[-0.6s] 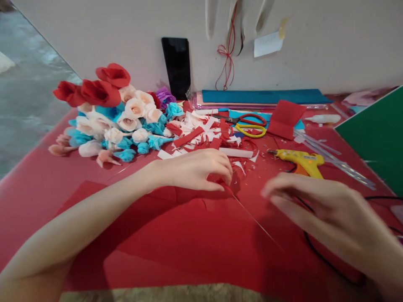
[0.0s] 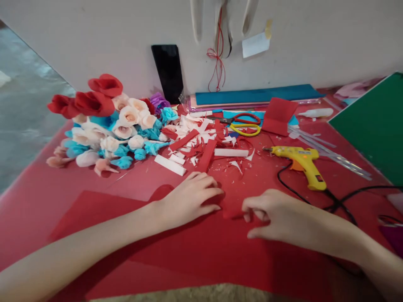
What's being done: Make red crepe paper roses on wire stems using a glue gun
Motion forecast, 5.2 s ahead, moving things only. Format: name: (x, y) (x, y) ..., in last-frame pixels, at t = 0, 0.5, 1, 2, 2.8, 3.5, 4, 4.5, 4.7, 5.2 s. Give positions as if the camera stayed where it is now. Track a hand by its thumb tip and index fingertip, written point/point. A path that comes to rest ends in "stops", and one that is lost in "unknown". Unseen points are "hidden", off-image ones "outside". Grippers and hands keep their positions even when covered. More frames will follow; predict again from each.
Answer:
red paper rosebud on wire stem: (233, 215) (232, 233) (230, 237) (279, 190) (256, 210) (252, 206) (251, 192) (245, 194) (247, 198) (262, 223)
red crepe paper petal: (216, 200) (219, 201) (208, 176) (253, 203) (246, 202) (243, 199) (240, 189) (235, 195) (237, 201) (254, 218)
left hand: (218, 204)/(224, 195) (218, 199)/(222, 202) (207, 170)/(205, 171) (260, 219)/(272, 186) (247, 202)/(287, 196) (247, 207)/(278, 189) (238, 194)/(266, 184) (253, 209)/(263, 188) (252, 211)/(266, 195) (261, 230)/(286, 215)
right hand: (249, 229)/(249, 219) (274, 258)/(245, 248) (250, 248)/(230, 217) (258, 202)/(254, 207) (257, 220)/(255, 233) (253, 219)/(251, 234) (251, 215)/(239, 233) (247, 219)/(232, 244) (250, 226)/(230, 241) (263, 233)/(245, 229)

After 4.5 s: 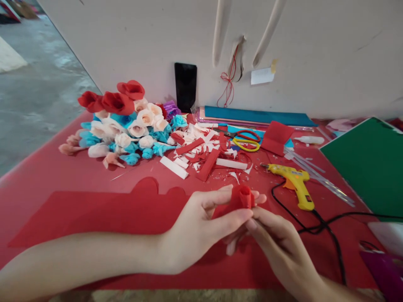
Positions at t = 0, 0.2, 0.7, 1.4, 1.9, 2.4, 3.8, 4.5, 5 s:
red paper rosebud on wire stem: (246, 198) (247, 201) (258, 219) (255, 209) (253, 208) (252, 206) (256, 234) (252, 228) (247, 226)
red crepe paper petal: (236, 199) (237, 204) (252, 218) (248, 207) (247, 208) (246, 205) hidden hidden hidden
left hand: (251, 211)/(260, 196) (250, 212)/(261, 202) (256, 227)/(277, 217) (247, 209)/(283, 200) (260, 224)/(280, 206) (256, 211)/(279, 203) (241, 243)/(253, 243) (250, 234)/(255, 229) (248, 235)/(257, 223)
right hand: (245, 220)/(230, 241) (247, 225)/(230, 235) (258, 231)/(245, 223) (248, 223)/(237, 228) (249, 221)/(238, 230) (251, 221)/(251, 203) (261, 245)/(254, 259) (253, 239)/(258, 263) (252, 232)/(258, 261)

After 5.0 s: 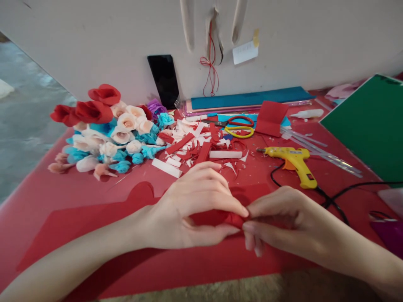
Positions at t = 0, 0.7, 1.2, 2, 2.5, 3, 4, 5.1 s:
red paper rosebud on wire stem: (236, 220) (233, 216) (233, 218) (235, 212) (233, 210) (238, 204) (238, 209) (242, 226)
left hand: (237, 229)/(243, 216) (235, 223)/(241, 205) (236, 227)/(236, 213) (237, 222)/(238, 200) (233, 222)/(245, 196) (222, 210)/(236, 220) (229, 219)/(238, 216) (230, 223)/(235, 230)
right hand: (242, 226)/(252, 253) (241, 223)/(251, 248) (244, 224)/(252, 245) (242, 221)/(251, 238) (244, 219)/(250, 241) (246, 218)/(246, 235) (245, 218)/(246, 234) (253, 230)/(246, 234)

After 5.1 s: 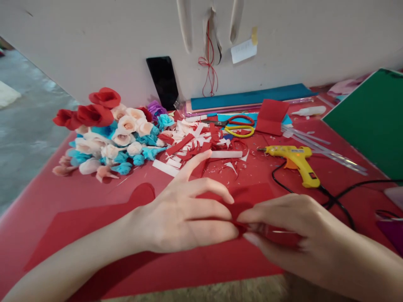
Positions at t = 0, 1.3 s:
red paper rosebud on wire stem: (241, 226) (227, 208)
left hand: (228, 224)/(233, 232) (213, 211)/(223, 213)
right hand: (252, 230)/(245, 235) (305, 155)/(297, 151)

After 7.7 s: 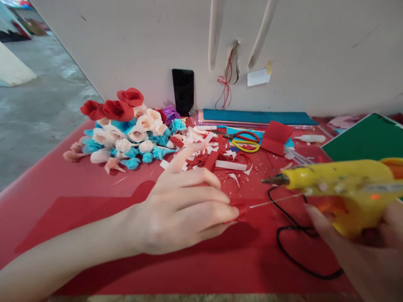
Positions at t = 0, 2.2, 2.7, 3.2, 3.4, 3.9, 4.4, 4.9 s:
red paper rosebud on wire stem: (239, 211) (249, 226) (249, 228) (250, 226) (251, 228) (249, 226) (249, 227) (244, 227)
yellow hot glue gun: (343, 186) (300, 180) stops
left hand: (230, 212)/(230, 214) (240, 225)/(244, 236) (234, 224)/(238, 240) (234, 228)/(243, 234) (237, 228)/(242, 234) (236, 231)/(245, 235) (241, 231)/(247, 232) (242, 225)/(244, 225)
right hand: (304, 204)/(341, 216) (267, 251)/(257, 244) (270, 245)/(260, 243) (294, 229)/(283, 225) (275, 229)/(259, 225) (271, 230)/(259, 232) (276, 226)/(267, 228) (306, 161)/(306, 163)

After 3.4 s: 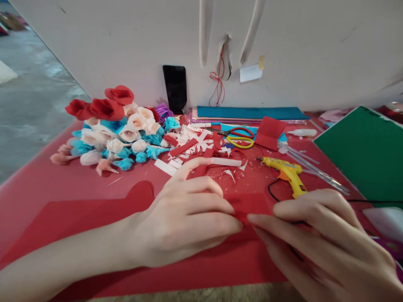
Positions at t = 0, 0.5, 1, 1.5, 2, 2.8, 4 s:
red paper rosebud on wire stem: (244, 221) (241, 220) (242, 220) (237, 221) (232, 206) (233, 203) (238, 210)
left hand: (229, 223)/(235, 227) (229, 225)/(238, 228) (234, 225)/(239, 226) (235, 219)/(237, 219) (227, 206)/(231, 205) (228, 209)/(238, 188) (242, 223)/(247, 223)
right hand: (266, 222)/(251, 218) (263, 223)/(252, 225) (267, 218)/(259, 221) (296, 154)/(296, 156) (290, 156)/(284, 150) (243, 214)/(241, 228) (247, 219)/(244, 237)

